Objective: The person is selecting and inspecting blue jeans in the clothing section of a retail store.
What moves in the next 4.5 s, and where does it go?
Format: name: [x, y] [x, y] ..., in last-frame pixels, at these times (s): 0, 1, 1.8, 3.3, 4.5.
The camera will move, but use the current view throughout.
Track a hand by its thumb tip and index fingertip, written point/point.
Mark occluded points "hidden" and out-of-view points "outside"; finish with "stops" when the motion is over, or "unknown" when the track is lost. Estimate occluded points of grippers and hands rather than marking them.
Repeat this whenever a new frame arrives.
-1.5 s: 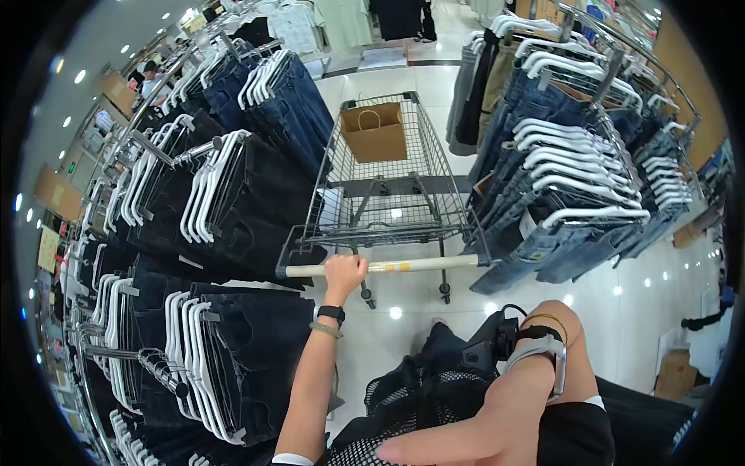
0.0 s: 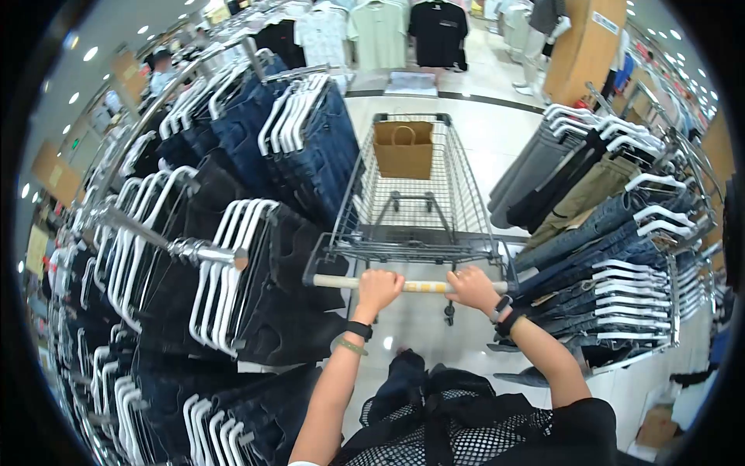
metal shopping cart: [410, 207] [413, 149] [410, 139] [405, 91] [405, 91]
blue denim shorts on white hanger: [326, 157] [326, 157] [332, 154] [361, 152] [369, 138]
left hand: [405, 278]/[397, 284] [397, 203]/[391, 212] [317, 128]/[305, 137] [302, 102]/[284, 93] [374, 136]/[376, 120]
right hand: [451, 299]/[458, 283] [438, 226]/[448, 216] [447, 212]/[459, 214] [415, 69]/[430, 57] [425, 48]/[442, 40]

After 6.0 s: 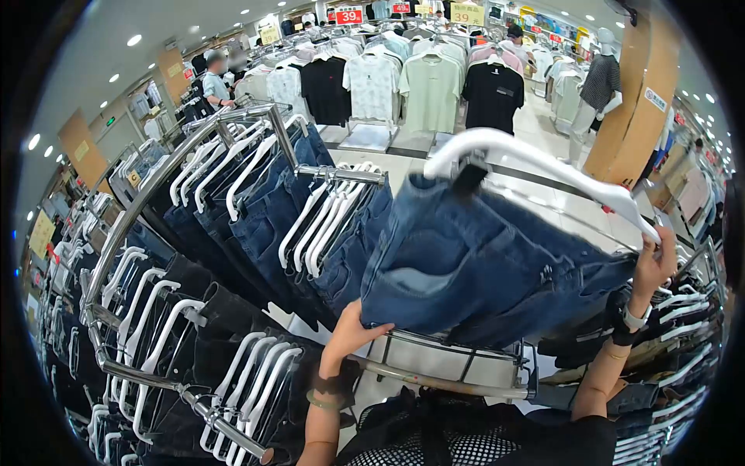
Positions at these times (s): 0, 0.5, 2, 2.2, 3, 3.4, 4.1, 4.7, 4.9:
metal shopping cart: [448, 361] [448, 361] [459, 275] [458, 280] [445, 339] [438, 374] [431, 420] [404, 430] [403, 429]
blue denim shorts on white hanger: [489, 262] [482, 246] [442, 302] [397, 431] stops
black denim shorts on white hanger: [297, 402] [297, 402] [297, 402] [297, 402] [297, 402] [297, 402] [297, 402] [295, 421] [295, 410]
left hand: [392, 325]/[377, 289] [391, 321]/[381, 295] [378, 344]/[378, 343] [379, 347]/[378, 345] [386, 374]/[385, 374] [377, 407]/[375, 407] [356, 452]/[356, 451] outside outside
right hand: [646, 231]/[654, 228] [572, 223]/[585, 222] [470, 296]/[472, 291] [475, 313]/[475, 310] [438, 414]/[437, 398] [430, 442]/[428, 428] outside [275, 446]/[258, 418] [264, 429]/[256, 403]

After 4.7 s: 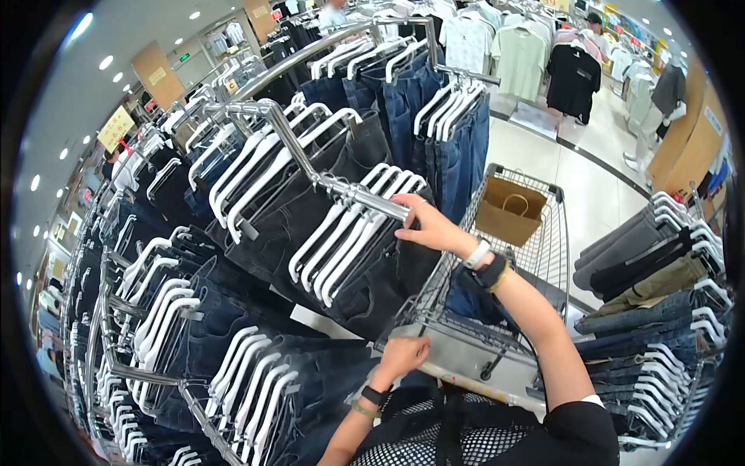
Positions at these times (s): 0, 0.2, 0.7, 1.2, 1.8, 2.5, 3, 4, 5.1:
metal shopping cart: [501, 268] [502, 265] [486, 283] [501, 303] stops
black denim shorts on white hanger: [384, 274] [381, 271] [400, 267] [490, 231] [547, 302] [515, 262] [578, 308] [527, 258] [503, 239]
left hand: [426, 348]/[427, 347] [421, 354]/[420, 352] [420, 354]/[422, 352] [402, 317]/[399, 290] [482, 398]/[491, 397] [513, 349]/[546, 335] [494, 344]/[515, 336] [487, 324]/[507, 309] [442, 291]/[438, 256]
right hand: [400, 237]/[395, 204] [380, 239]/[383, 209] [437, 217]/[448, 203] [597, 218]/[612, 218] [672, 251]/[674, 257] [644, 281]/[635, 295] [694, 284]/[693, 278] [672, 215]/[669, 200] [598, 151]/[587, 146]

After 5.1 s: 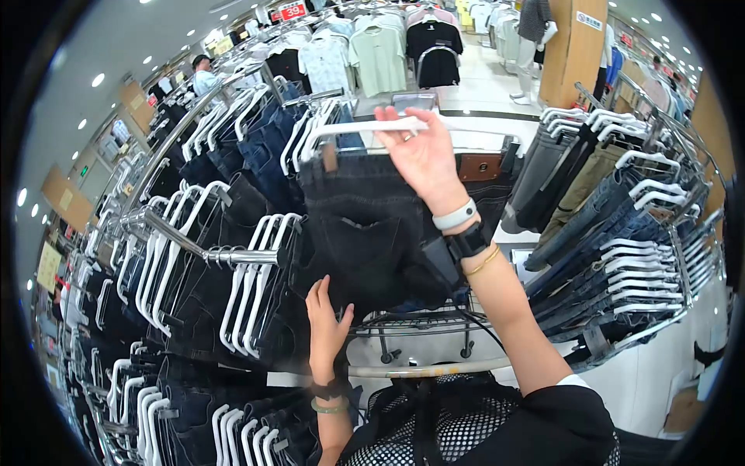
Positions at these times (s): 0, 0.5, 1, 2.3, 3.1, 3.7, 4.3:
metal shopping cart: [419, 320] [411, 276] [402, 259] [389, 268] [405, 314] [385, 333] [409, 350]
black denim shorts on white hanger: [390, 233] [419, 243] [425, 271] [426, 280] stops
left hand: [349, 306]/[327, 278] [346, 348]/[338, 336] [344, 349]/[339, 339] [340, 348]/[338, 342] [348, 365]/[345, 365] [335, 374]/[334, 371] outside
right hand: [418, 111]/[407, 113] [412, 203]/[409, 203] [414, 260]/[413, 264] [487, 354]/[485, 356] [495, 365]/[497, 371] [486, 377]/[489, 378] [501, 389]/[502, 389]

